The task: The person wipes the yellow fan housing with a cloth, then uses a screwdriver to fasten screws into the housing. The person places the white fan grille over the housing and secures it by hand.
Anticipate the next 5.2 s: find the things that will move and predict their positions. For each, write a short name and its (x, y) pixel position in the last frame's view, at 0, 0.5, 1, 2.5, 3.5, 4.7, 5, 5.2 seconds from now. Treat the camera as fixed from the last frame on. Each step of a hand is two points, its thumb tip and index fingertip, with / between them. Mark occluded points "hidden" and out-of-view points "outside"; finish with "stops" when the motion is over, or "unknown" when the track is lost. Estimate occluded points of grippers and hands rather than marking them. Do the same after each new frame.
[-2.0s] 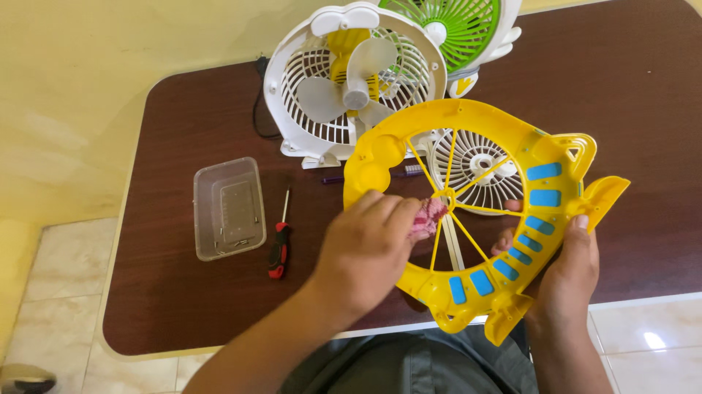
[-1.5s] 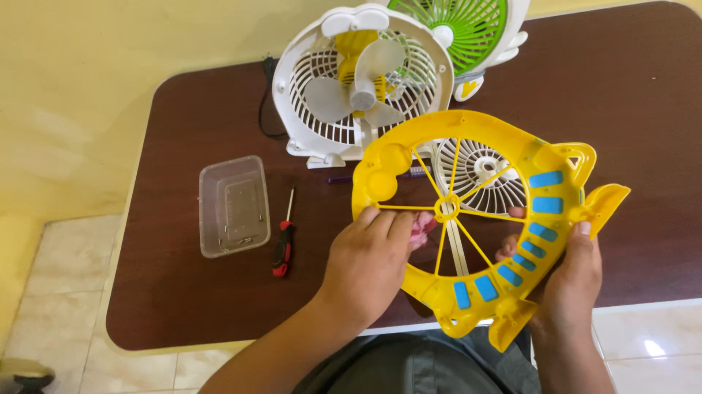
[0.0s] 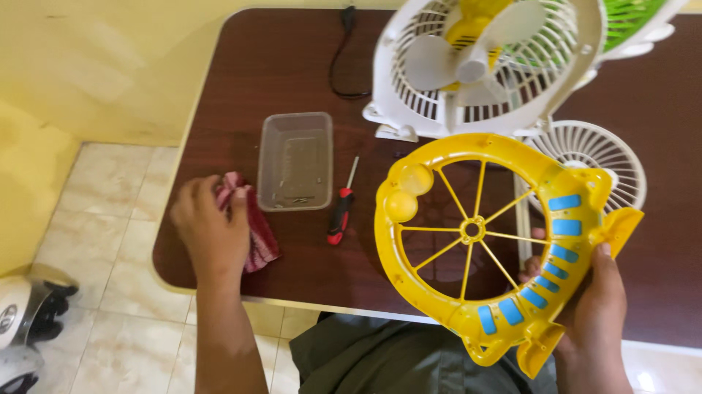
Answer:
yellow and blue fan housing: (488, 241) (591, 249) outside (462, 257) (455, 231) (454, 225) stops
small white hub piece: hidden (588, 181) (588, 181) (588, 181) (588, 181) (588, 181) (582, 172) (574, 175)
left hand: (241, 190)/(216, 175) (418, 228)/(419, 218) (589, 263)/(593, 259) (395, 229)/(410, 218) (395, 208)/(381, 176) (452, 196)/(455, 182) (459, 202)/(463, 189) (462, 203)/(463, 190)
right hand: (607, 246)/(549, 231) outside outside (564, 288)/(562, 254) (530, 259)/(540, 228) (588, 187)/(596, 165) (583, 182)/(594, 166) (579, 180)/(590, 160)

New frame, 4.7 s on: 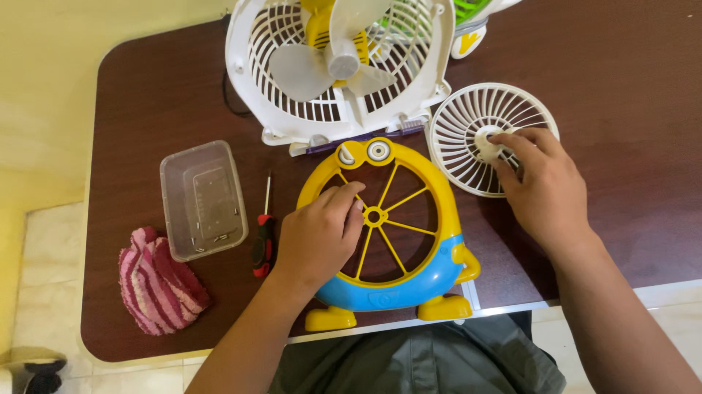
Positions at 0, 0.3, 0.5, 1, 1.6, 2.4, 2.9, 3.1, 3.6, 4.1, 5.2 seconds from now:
red and black screwdriver: (264, 231) (264, 231) (264, 231) (264, 231) (264, 231) (252, 230) (263, 230) (238, 254) (143, 248) (202, 163) (225, 174)
clear plastic container: (203, 200) (203, 200) (203, 200) (203, 200) (203, 200) (203, 200) (203, 200) (203, 200) (196, 190) (230, 197) (214, 190)
small white hub piece: (490, 151) (486, 146) (477, 151) (388, 200) (378, 216) stops
small metal screw: hidden hidden hidden hidden hidden hidden hidden hidden hidden (245, 211) (277, 208)
left hand: (359, 204)/(360, 188) (367, 207)/(369, 193) (372, 208)/(372, 194) (357, 199)/(355, 183) (352, 200)/(350, 181) (266, 251)/(249, 250) (270, 250)/(253, 255) (225, 278)/(223, 276) (117, 272)/(126, 246) (178, 134)/(202, 155) (188, 150)/(220, 162)
right hand: (493, 161)/(493, 138) (489, 156)/(494, 139) (482, 156)/(485, 135) (392, 211)/(389, 190) (384, 227)/(380, 205) (380, 234)/(365, 196) (310, 264)/(295, 243) (300, 247)/(290, 234) (250, 252)/(243, 234) (279, 256)/(290, 249) (366, 215)/(359, 195)

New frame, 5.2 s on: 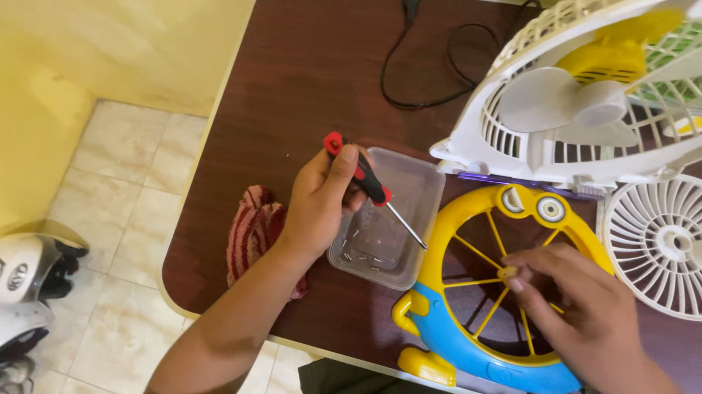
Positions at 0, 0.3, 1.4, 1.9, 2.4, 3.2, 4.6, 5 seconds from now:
red and black screwdriver: (373, 186) (441, 209) (474, 209) (478, 211) (493, 211) (486, 208) (504, 239) (512, 249)
small metal screw: (424, 247) (505, 292) (573, 241) (584, 233) (560, 233) (544, 242) hidden hidden
left hand: (347, 148)/(368, 168) (408, 160)/(431, 184) (435, 190)/(457, 187) (440, 190)/(459, 187) (450, 199)/(469, 189) (452, 190)/(470, 190) (529, 260)/(498, 240) (536, 275)/(517, 241)
right hand: (513, 284)/(513, 258) (496, 304)/(500, 267) (579, 243)/(561, 253) (592, 241)/(589, 231) (573, 239)/(562, 230) (549, 252)/(549, 239) (510, 287)/(510, 270) (506, 288)/(504, 261)

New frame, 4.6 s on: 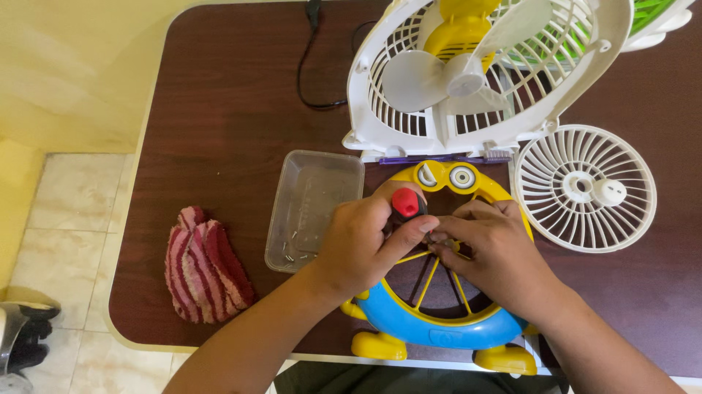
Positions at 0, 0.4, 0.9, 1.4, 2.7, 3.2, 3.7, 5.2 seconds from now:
red and black screwdriver: (408, 208) (412, 215) (415, 220) (431, 220) (448, 229) (441, 234) (443, 232) (450, 238)
left hand: (433, 223)/(409, 211) (438, 235)/(420, 208) (443, 241)/(423, 214) (445, 240)/(444, 197) (460, 254)/(473, 204) (458, 252)/(470, 208) (452, 250)/(465, 211) (461, 256)/(478, 220)
right hand: (438, 254)/(435, 238) (435, 256)/(430, 230) (452, 235)/(438, 216) (447, 243)/(430, 214) (442, 246)/(437, 219) (435, 253)/(436, 219) stops

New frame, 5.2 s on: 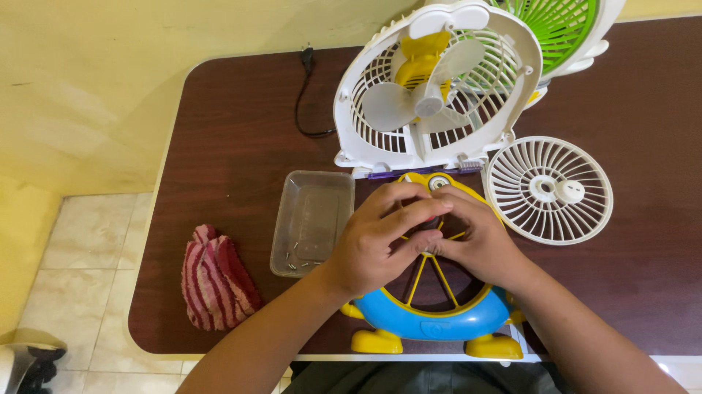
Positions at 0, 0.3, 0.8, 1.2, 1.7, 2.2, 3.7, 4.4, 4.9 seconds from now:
red and black screwdriver: (428, 221) (425, 221) (422, 217) (432, 218) (430, 221) (427, 221) (299, 189) (282, 196) (297, 196)
small metal screw: hidden hidden hidden hidden hidden hidden hidden (308, 247) (344, 245)
left hand: (439, 237)/(447, 202) (426, 237)/(442, 205) (425, 233)/(442, 195) (435, 239)/(446, 185) (438, 240)/(454, 193) (432, 246)/(452, 187) (316, 196)/(306, 156) (282, 175)/(269, 144) (287, 176)/(276, 150)
right hand: (422, 247)/(424, 215) (425, 243)/(422, 223) (426, 244)/(420, 220) (425, 250)/(416, 211) (426, 249)/(424, 211) (431, 242)/(426, 218) (363, 280)/(344, 260) (364, 263)/(356, 247) (369, 264)/(361, 237)

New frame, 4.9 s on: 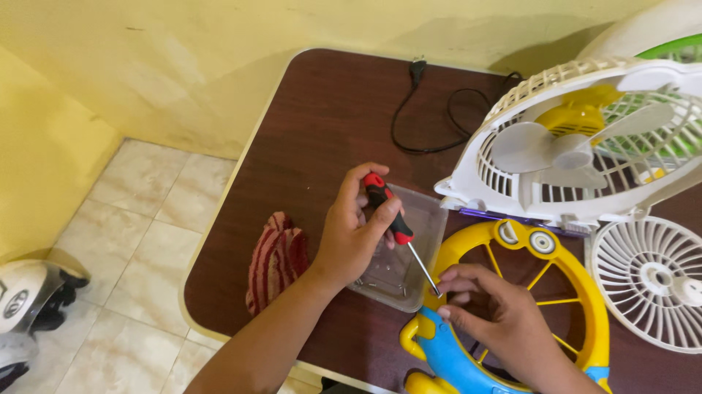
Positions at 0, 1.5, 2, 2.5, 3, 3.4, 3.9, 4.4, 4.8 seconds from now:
red and black screwdriver: (397, 224) (509, 229) (504, 228) (501, 234) (502, 240) (516, 248) (515, 254) (504, 247) (545, 262)
small metal screw: (437, 292) (563, 280) (556, 275) (553, 270) (551, 270) (566, 269) (567, 273) (551, 284) (530, 304)
left hand: (395, 203)/(386, 171) (497, 216)/(477, 192) (498, 219)/(474, 194) (501, 231)/(476, 200) (501, 236)/(473, 207) (513, 250)/(483, 216) (510, 257)/(482, 224) (508, 253)/(481, 213) (563, 279)/(546, 231)
right hand: (446, 313)/(442, 282) (571, 281)/(567, 272) (564, 284)/(561, 277) (559, 283)/(558, 273) (560, 283)/(558, 272) (575, 278)/(567, 268) (577, 281)/(571, 272) (556, 295)/(558, 285) (541, 313)/(540, 297)

